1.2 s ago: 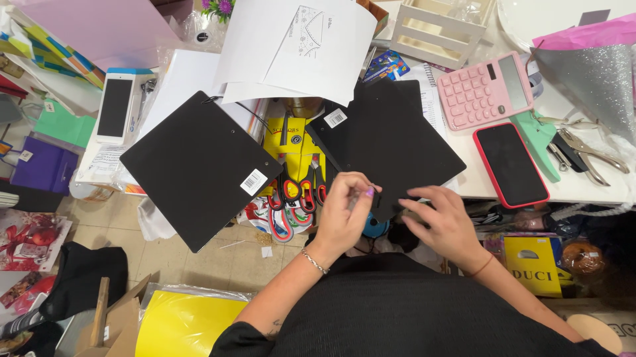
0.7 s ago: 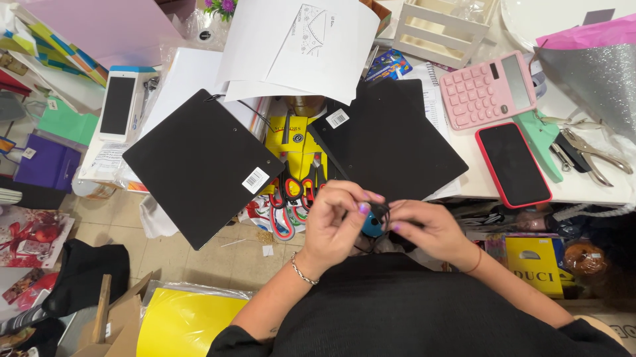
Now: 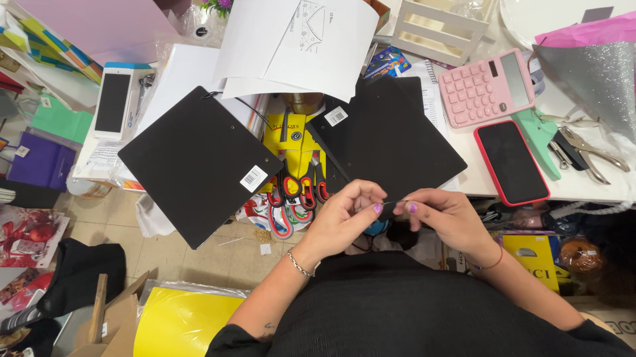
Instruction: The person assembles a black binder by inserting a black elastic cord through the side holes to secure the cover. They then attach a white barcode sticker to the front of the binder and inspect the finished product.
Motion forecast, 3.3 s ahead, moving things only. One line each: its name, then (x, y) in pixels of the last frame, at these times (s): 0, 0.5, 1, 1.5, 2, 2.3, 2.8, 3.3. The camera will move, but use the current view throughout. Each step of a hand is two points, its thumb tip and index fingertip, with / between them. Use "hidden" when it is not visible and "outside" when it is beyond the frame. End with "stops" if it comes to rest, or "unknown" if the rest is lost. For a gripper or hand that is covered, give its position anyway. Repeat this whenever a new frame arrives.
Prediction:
black elastic cord: (389, 206) (395, 214) (391, 216) (427, 191) (408, 198) (417, 202) (407, 211) (387, 212)
left hand: (379, 206)/(382, 194) (385, 217)/(381, 216) (357, 221)/(359, 222) (320, 217)/(326, 218) (294, 213)/(302, 235) (287, 220)/(293, 243) (241, 238)/(251, 262) (192, 239)/(208, 265)
right hand: (405, 206)/(398, 207) (407, 215)/(406, 209) (428, 213)/(428, 209) (543, 164)/(538, 185) (500, 138)/(505, 162) (536, 125)/(542, 152) (557, 123)/(562, 152) (570, 125)/(573, 157)

